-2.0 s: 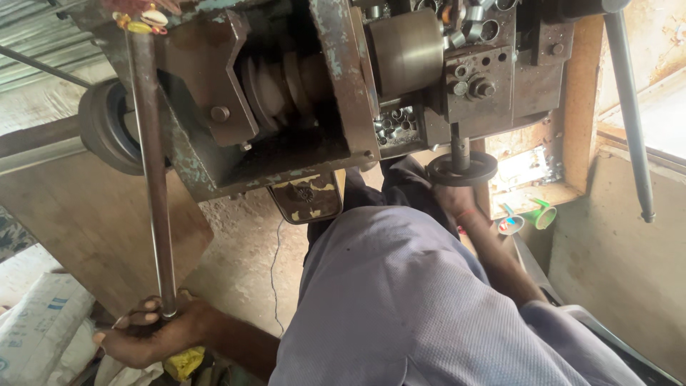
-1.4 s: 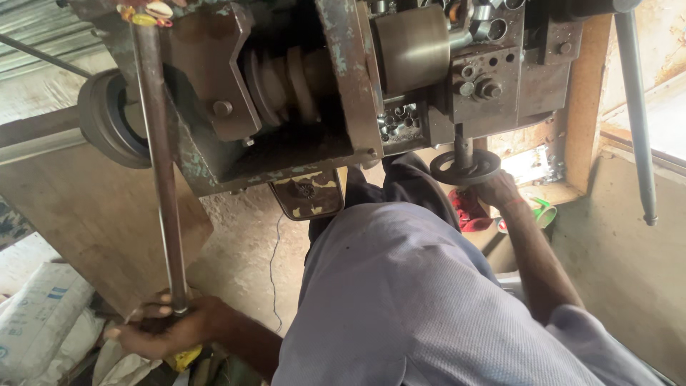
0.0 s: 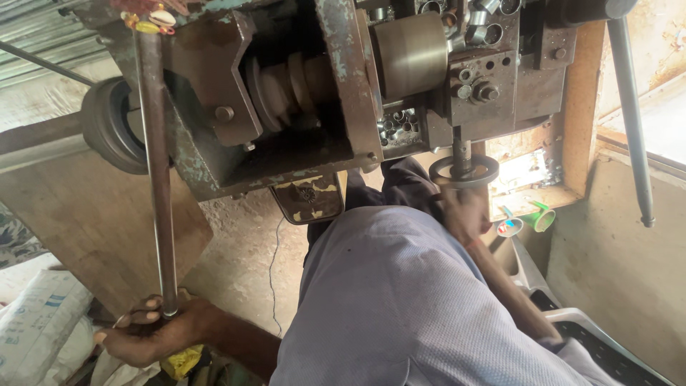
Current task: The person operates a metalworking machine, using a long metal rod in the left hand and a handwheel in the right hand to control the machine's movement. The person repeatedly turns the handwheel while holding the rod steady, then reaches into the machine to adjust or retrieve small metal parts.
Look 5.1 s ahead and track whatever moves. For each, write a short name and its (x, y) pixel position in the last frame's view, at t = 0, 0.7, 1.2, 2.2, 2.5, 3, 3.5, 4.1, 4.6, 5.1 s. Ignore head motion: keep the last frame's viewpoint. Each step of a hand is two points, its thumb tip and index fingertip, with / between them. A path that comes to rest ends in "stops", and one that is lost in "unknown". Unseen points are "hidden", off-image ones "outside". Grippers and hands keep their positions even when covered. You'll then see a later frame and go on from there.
left hand: (155, 296)/(101, 336) (153, 300)/(106, 339) (140, 304)/(95, 336) (141, 303)/(101, 342) (155, 297)/(98, 341) (143, 297)/(94, 340) (138, 302)/(93, 339) (143, 302)/(101, 343) (146, 299)/(92, 343) (139, 299)/(92, 340)
right hand: (447, 186)/(448, 185) (458, 174)/(461, 172) (455, 185)/(447, 168) (430, 175)/(432, 174) (462, 194)/(448, 198) (430, 192)/(435, 181) (452, 184)/(445, 197) (476, 177)/(456, 184) (456, 192)/(446, 194) (422, 187)/(423, 180)

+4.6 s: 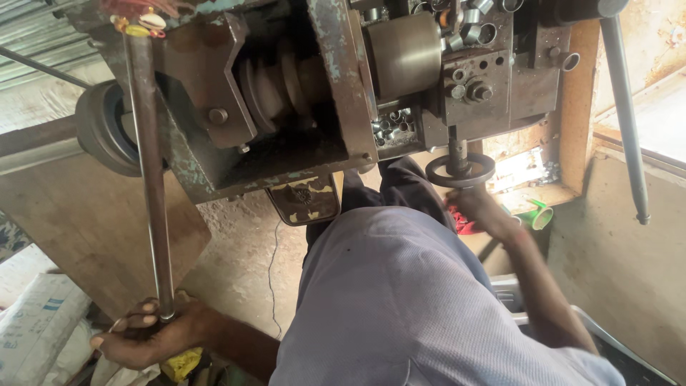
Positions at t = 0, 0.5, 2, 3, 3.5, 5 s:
left hand: (146, 301)/(92, 345) (140, 301)/(92, 342) (166, 294)/(98, 346) (156, 292)/(99, 345) (138, 308)/(103, 344) (146, 301)/(94, 346)
right hand: (456, 193)/(446, 194) (421, 187)/(422, 180) (455, 172)/(457, 170) (451, 181)/(448, 170) (499, 173)/(464, 187) (470, 189)/(459, 187)

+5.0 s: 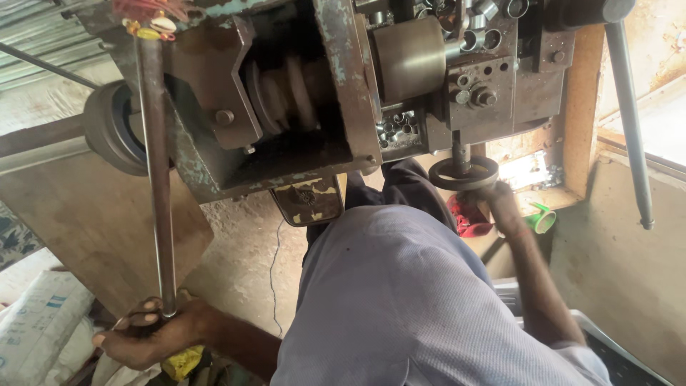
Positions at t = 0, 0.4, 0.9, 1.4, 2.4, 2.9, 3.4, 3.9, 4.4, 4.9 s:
left hand: (150, 297)/(98, 340) (146, 305)/(107, 341) (159, 294)/(106, 344) (147, 302)/(102, 340) (148, 303)/(107, 336) (145, 303)/(98, 339) (147, 301)/(107, 334) (160, 302)/(114, 335) (149, 303)/(109, 341) (149, 303)/(106, 339)
right hand: (474, 192)/(463, 189) (473, 179)/(456, 188) (514, 172)/(474, 179) (486, 179)/(482, 169) (431, 192)/(431, 182) (505, 174)/(474, 168) (435, 190)/(438, 183) (456, 174)/(458, 174) (470, 179)/(466, 178) (502, 175)/(468, 188)

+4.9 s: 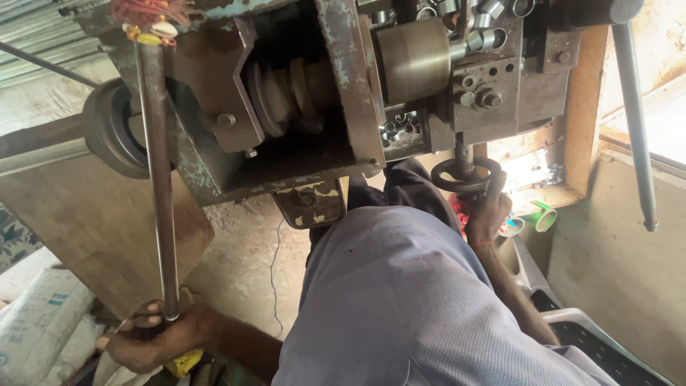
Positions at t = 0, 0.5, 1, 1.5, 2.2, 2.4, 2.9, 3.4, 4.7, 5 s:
right hand: (504, 174)/(469, 186) (441, 184)/(445, 182) (435, 192)/(436, 186) (461, 194)/(452, 198) (504, 172)/(473, 172) (508, 171)/(474, 175) (482, 182)/(473, 183) (455, 176)/(454, 169) (463, 180)/(454, 190) (467, 174)/(466, 179)

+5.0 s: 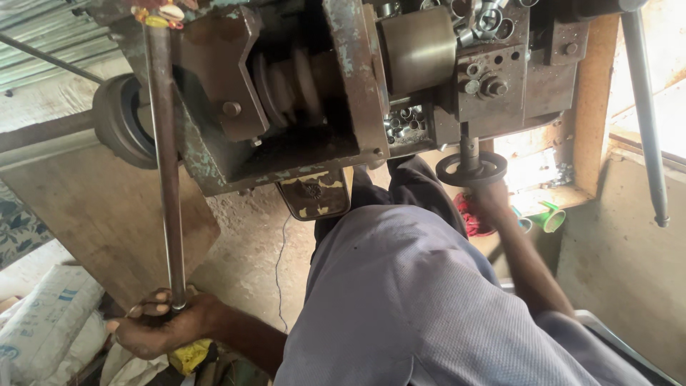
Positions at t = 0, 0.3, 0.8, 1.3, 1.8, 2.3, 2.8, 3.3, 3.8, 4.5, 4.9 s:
right hand: (473, 170)/(472, 176) (442, 184)/(439, 175) (464, 196)/(465, 183) (500, 171)/(470, 186) (490, 173)/(471, 185) (467, 190)/(458, 190) (429, 184)/(432, 182) (458, 181)/(457, 177) (515, 162)/(481, 162) (455, 190)/(450, 191) (439, 176)/(440, 174)

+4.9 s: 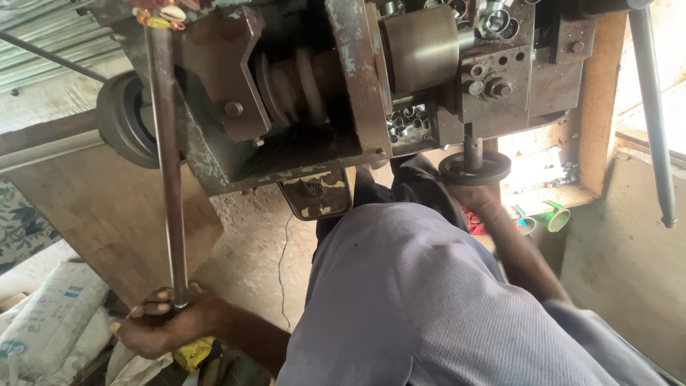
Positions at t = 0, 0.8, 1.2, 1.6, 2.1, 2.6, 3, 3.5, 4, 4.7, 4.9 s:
right hand: (442, 175)/(443, 173) (510, 166)/(476, 178) (501, 170)/(484, 167) (484, 166)/(483, 159) (474, 170)/(473, 162) (458, 175)/(453, 163) (513, 169)/(477, 177) (443, 181)/(441, 177) (444, 180)/(446, 178) (454, 171)/(458, 164) (477, 176)/(466, 179)

